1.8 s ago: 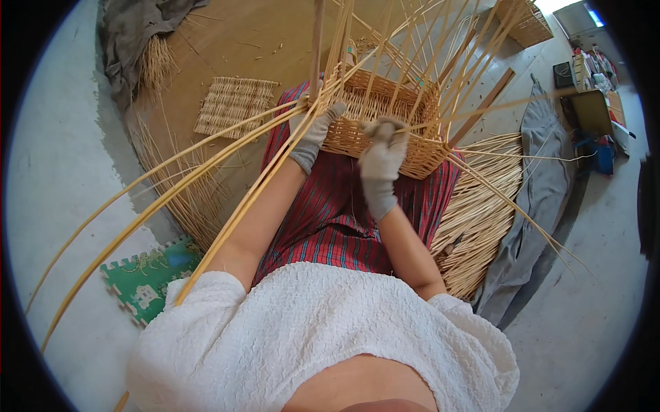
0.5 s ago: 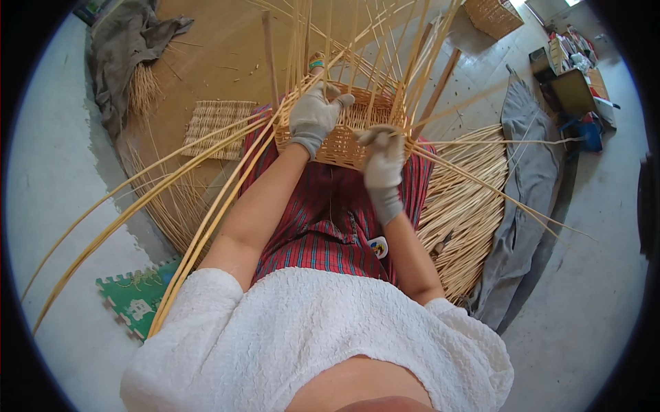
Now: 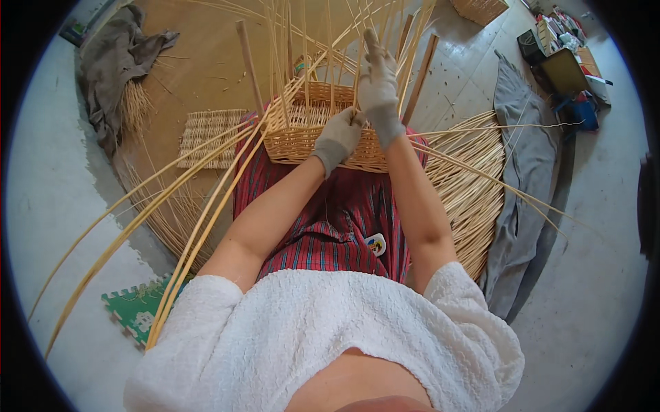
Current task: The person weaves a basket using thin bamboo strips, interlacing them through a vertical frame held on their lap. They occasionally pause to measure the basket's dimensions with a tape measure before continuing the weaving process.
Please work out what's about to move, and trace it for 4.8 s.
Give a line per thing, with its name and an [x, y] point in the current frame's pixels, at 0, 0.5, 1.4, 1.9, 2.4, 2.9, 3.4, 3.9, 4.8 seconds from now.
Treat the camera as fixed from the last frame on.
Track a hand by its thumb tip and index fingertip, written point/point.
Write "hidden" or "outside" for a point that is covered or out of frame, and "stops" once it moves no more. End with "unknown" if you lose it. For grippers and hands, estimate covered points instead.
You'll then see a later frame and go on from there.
partly woven basket with upright stakes: [322, 126] [324, 127] [335, 125] [325, 124] [325, 123] [335, 123] [324, 126] [325, 126] [319, 129]
thin bamboo weaving strip: [357, 77] [459, 156] hidden hidden hidden hidden hidden hidden hidden
thin bamboo weaving strip: hidden hidden [267, 48] [366, 96] [354, 71] [436, 129] [397, 61] [431, 85] [485, 136]
left hand: [360, 115]/[358, 117] [306, 154]/[299, 133] [272, 160]/[256, 130] [272, 158]/[262, 143] [295, 124]/[293, 121] [308, 119]/[294, 120] [338, 116]/[332, 126] [336, 108]/[334, 118] [372, 112]/[369, 109]
right hand: [372, 73]/[379, 41] [373, 131]/[384, 101] [256, 72]/[262, 87] [326, 120]/[315, 128] [334, 105]/[337, 95] [369, 127]/[360, 125] [381, 102]/[389, 87] [364, 143]/[372, 116] [426, 132]/[436, 123]

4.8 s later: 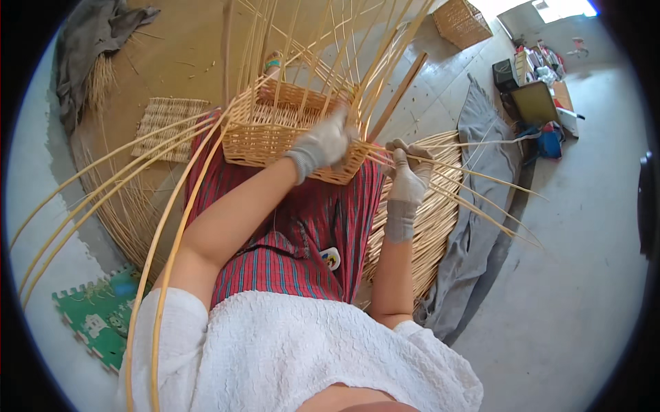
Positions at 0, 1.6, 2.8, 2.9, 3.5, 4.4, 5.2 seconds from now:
partly woven basket with upright stakes: [291, 132] [290, 122] [290, 121] [295, 120] [304, 123] stops
thin bamboo weaving strip: hidden [385, 144] [388, 135] [399, 142] [439, 181] [421, 174] [348, 60]
left hand: [351, 125]/[347, 122] [196, 130]/[200, 122] [239, 118]/[238, 103] [242, 117]/[240, 103] [353, 137]/[358, 129] [279, 127]/[273, 109] [289, 123]/[285, 133]
right hand: [401, 155]/[412, 148] [306, 152]/[305, 155] [333, 109]/[356, 83] [340, 128]/[356, 107] [368, 152]/[378, 137] [335, 146]/[340, 142] [322, 103]/[326, 86]

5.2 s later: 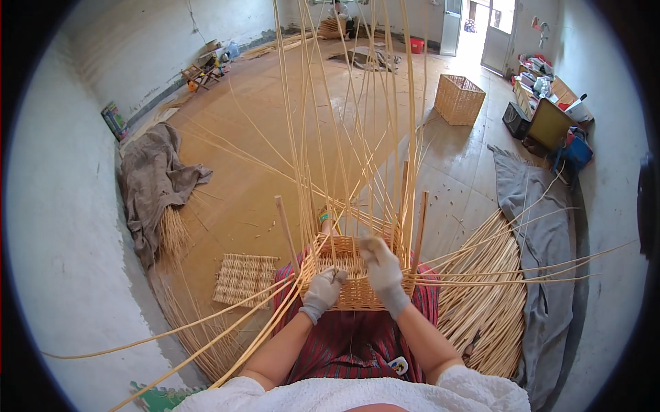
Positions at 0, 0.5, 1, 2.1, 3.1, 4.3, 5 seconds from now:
thin bamboo weaving strip: [371, 211] [462, 252] [485, 267] hidden hidden hidden hidden
thin bamboo weaving strip: hidden hidden hidden hidden [437, 246] [461, 269] [376, 223]
left hand: [344, 272]/[344, 280] [351, 268]/[348, 268] [347, 258]/[340, 245] [307, 289]/[298, 281] [296, 303]/[301, 298] [351, 260]/[344, 250] [365, 261]/[366, 268]
right hand: [363, 252]/[362, 238] [405, 268]/[399, 262] [422, 268]/[422, 266] [356, 311]/[355, 296] [388, 253]/[391, 245] [414, 266]/[417, 263] [363, 252]/[381, 223]

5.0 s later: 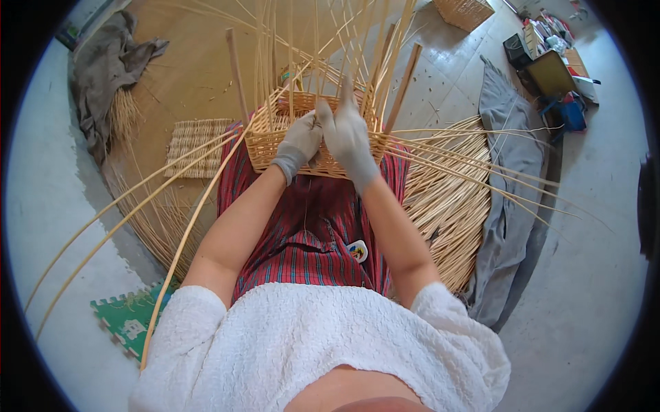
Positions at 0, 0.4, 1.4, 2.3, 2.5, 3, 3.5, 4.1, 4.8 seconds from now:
thin bamboo weaving strip: [351, 72] [457, 132] [477, 137] hidden hidden hidden hidden hidden hidden
thin bamboo weaving strip: hidden hidden hidden hidden hidden hidden [205, 243] [403, 107] [316, 41]
left hand: [330, 118]/[330, 126] [338, 111]/[326, 105] [370, 147]/[378, 111] [415, 87]/[405, 63] [313, 150]/[315, 132] [255, 145]/[247, 134] [245, 160]/[244, 146] [264, 127]/[264, 121] [280, 130]/[268, 118]
right hand: [330, 103]/[356, 74] [411, 128]/[405, 122] [461, 136]/[469, 126] [379, 123]/[392, 125] [386, 126]/[397, 130] [389, 123]/[407, 114] [225, 245]/[224, 230] [340, 125]/[335, 118] [302, 81]/[316, 50]

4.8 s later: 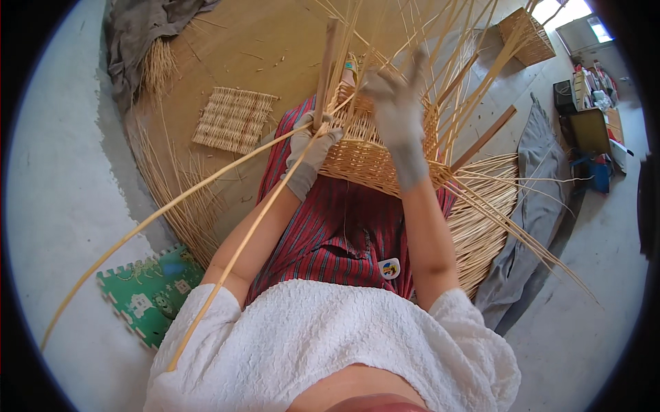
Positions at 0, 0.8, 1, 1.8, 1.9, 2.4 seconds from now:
thin bamboo weaving strip: [412, 57] [467, 108] [504, 164] [508, 231] [508, 232] hidden
left hand: [340, 132]/[330, 116] [378, 138]/[375, 141] [387, 130]/[376, 119] [416, 143]/[412, 141] [414, 151]/[412, 141] [317, 144]/[311, 119]
right hand: [386, 94]/[409, 66] [429, 137]/[441, 119] [437, 155]/[429, 152] [469, 181]/[470, 172] [446, 188]/[452, 176] [334, 63]/[367, 71]

